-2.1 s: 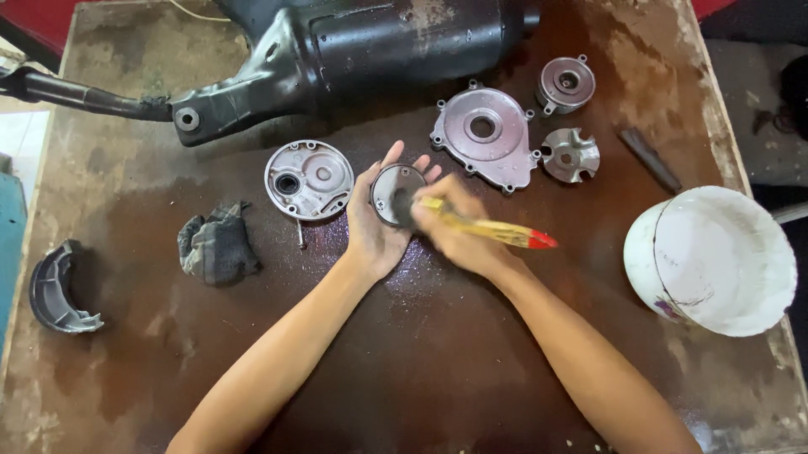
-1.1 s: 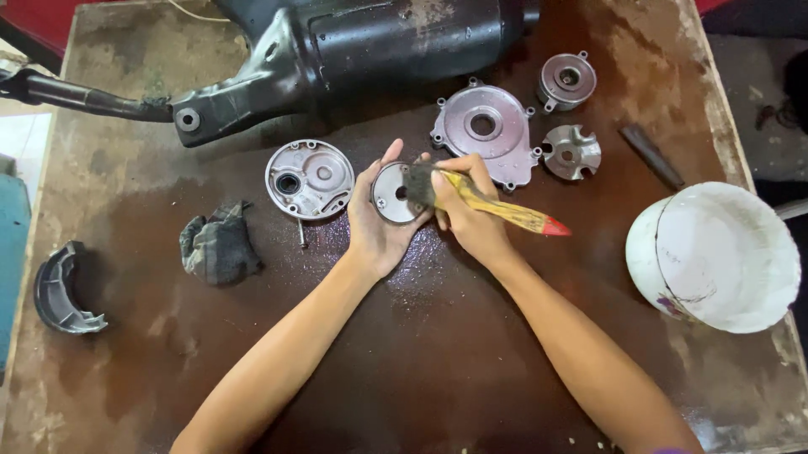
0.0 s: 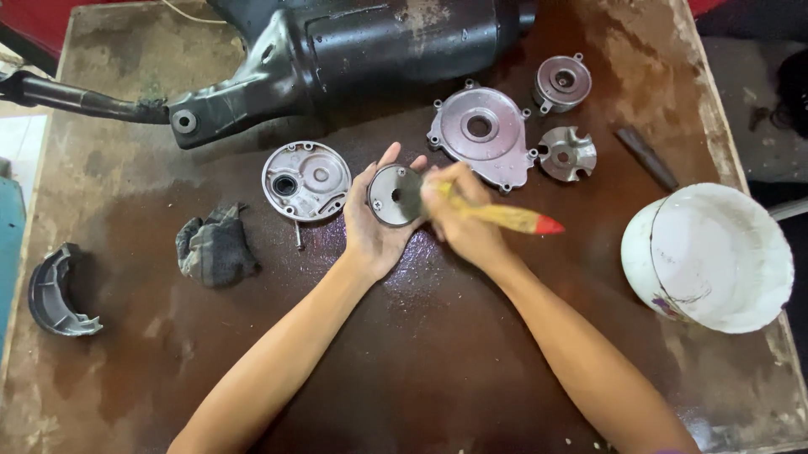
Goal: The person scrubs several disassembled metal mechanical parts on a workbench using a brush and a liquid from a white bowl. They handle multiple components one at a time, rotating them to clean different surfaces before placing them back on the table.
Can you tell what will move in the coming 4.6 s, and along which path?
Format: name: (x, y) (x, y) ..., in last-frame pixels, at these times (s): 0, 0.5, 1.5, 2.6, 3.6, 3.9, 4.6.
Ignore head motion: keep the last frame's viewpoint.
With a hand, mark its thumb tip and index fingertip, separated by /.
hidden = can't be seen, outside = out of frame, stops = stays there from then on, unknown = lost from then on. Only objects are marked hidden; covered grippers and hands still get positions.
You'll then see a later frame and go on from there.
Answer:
right hand: (427, 193)/(430, 190) (427, 191)/(428, 189) (421, 196)/(424, 196) (419, 196)/(423, 191) (420, 196)/(423, 197) (428, 193)/(430, 190) (414, 207)/(418, 201)

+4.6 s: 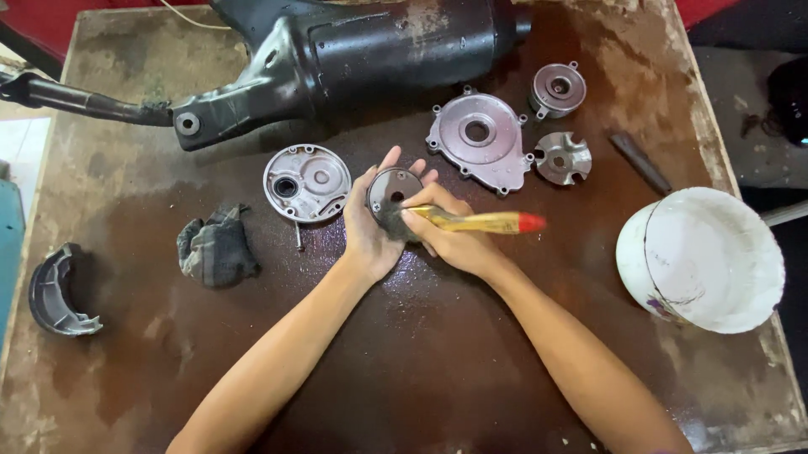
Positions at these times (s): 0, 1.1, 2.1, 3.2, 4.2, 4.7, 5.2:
yellow paintbrush with red tip: (465, 223) (464, 220) (474, 216) (471, 218) (481, 200) (469, 210) (470, 215)
right hand: (412, 209)/(416, 203) (414, 205)/(418, 200) (422, 195)/(423, 191) (421, 198)/(422, 194) (427, 187)/(425, 185) (412, 204)/(412, 200) (417, 200)/(417, 193)

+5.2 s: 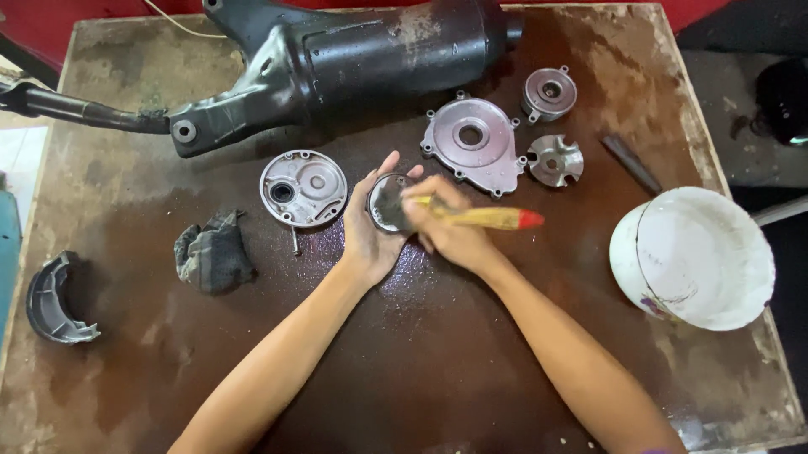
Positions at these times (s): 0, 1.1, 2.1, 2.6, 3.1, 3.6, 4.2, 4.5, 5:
yellow paintbrush with red tip: (463, 217) (469, 206) (469, 235) (466, 227) (470, 215) (478, 207) (462, 234) (464, 230) (465, 219)
left hand: (371, 172)/(396, 152) (361, 169)/(389, 149) (339, 173)/(380, 165) (367, 173)/(386, 171) (349, 167)/(396, 161) (372, 174)/(407, 174) (371, 170)/(413, 167) (371, 172)/(415, 172) (367, 171)/(406, 169)

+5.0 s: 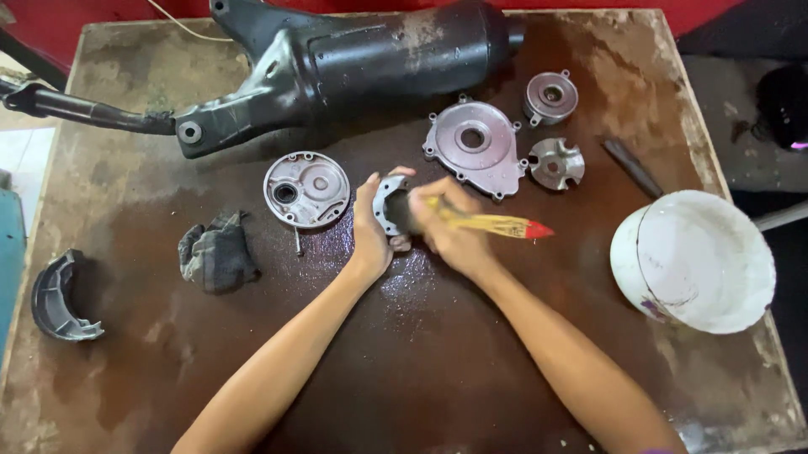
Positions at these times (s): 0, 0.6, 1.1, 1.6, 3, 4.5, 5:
yellow paintbrush with red tip: (467, 221) (466, 224) (463, 232) (467, 227) (171, 214) (529, 203) (751, 240)
round metal hub with bolt holes: (398, 204) (399, 201) (400, 202) (401, 208) (120, 212) (156, 236) (156, 236)
curved metal brake shoe: (52, 303) (52, 303) (52, 303) (52, 303) (52, 303) (401, 235) (530, 222)
left hand: (370, 173)/(409, 172) (372, 175)/(412, 176) (373, 174)/(412, 175) (374, 176)/(416, 177) (105, 198)/(132, 204) (405, 188)/(422, 173) (541, 166)/(565, 177)
right hand: (414, 206)/(416, 203) (418, 199)/(420, 196) (415, 202)/(416, 200) (416, 203)/(418, 201) (116, 222)/(118, 207) (462, 190)/(472, 171) (696, 239)/(715, 236)

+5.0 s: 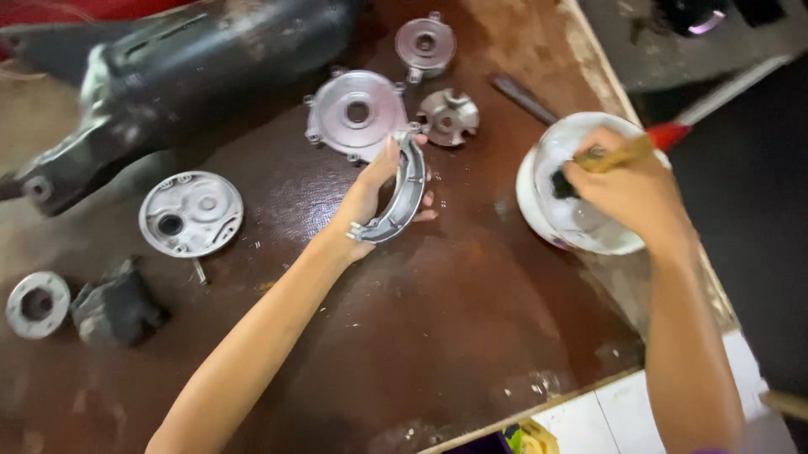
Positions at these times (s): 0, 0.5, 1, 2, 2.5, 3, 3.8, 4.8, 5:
yellow paintbrush with red tip: (619, 156) (366, 177) (348, 182) (352, 188) (352, 187) (348, 185) (348, 192) stops
curved metal brake shoe: (404, 195) (295, 210) (287, 208) (281, 207) (280, 207) (277, 209) stops
left hand: (390, 138)/(425, 140) (256, 162)/(287, 149) (240, 165)/(271, 152) stops
right hand: (571, 168)/(588, 160) (297, 182)/(308, 173) (282, 190)/(286, 183) (290, 198)/(293, 192) (291, 198)/(297, 190) (289, 200)/(294, 193) (288, 202)/(289, 194) (285, 203)/(288, 197) (288, 207)/(291, 202)

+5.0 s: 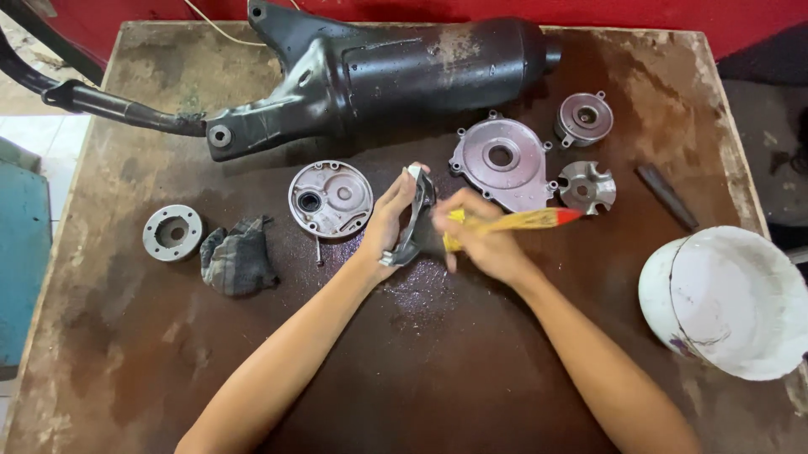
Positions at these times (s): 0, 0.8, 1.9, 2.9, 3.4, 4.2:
yellow paintbrush with red tip: (495, 226) (495, 226) (501, 227) (483, 260) (488, 254) (503, 235)

